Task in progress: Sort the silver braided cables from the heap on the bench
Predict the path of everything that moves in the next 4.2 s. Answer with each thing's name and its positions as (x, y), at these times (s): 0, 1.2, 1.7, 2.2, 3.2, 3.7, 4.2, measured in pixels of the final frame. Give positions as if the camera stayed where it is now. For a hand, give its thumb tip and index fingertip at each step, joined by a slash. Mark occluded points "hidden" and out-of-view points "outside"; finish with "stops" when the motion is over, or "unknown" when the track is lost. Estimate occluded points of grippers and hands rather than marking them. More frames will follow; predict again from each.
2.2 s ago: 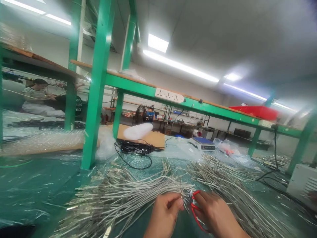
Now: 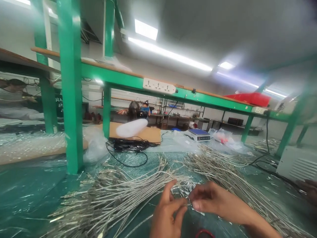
silver braided cable: hidden hidden hidden hidden hidden (159, 175) (155, 183)

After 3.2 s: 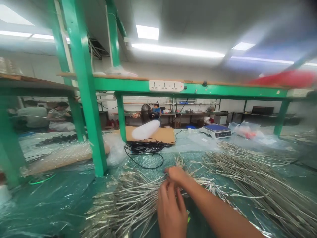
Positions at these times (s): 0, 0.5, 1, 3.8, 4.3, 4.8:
lime green handled knife: (188, 219) hidden hidden hidden (217, 201) (215, 207)
silver braided cable: hidden (176, 177) (173, 186) (185, 194) stops
left hand: (176, 192)/(175, 184) (178, 195)/(170, 177) (178, 184)/(177, 180) (187, 197)/(187, 194) (192, 197)/(190, 192) (189, 196)/(187, 192)
right hand: (167, 176)/(166, 171) (175, 189)/(170, 192) unknown

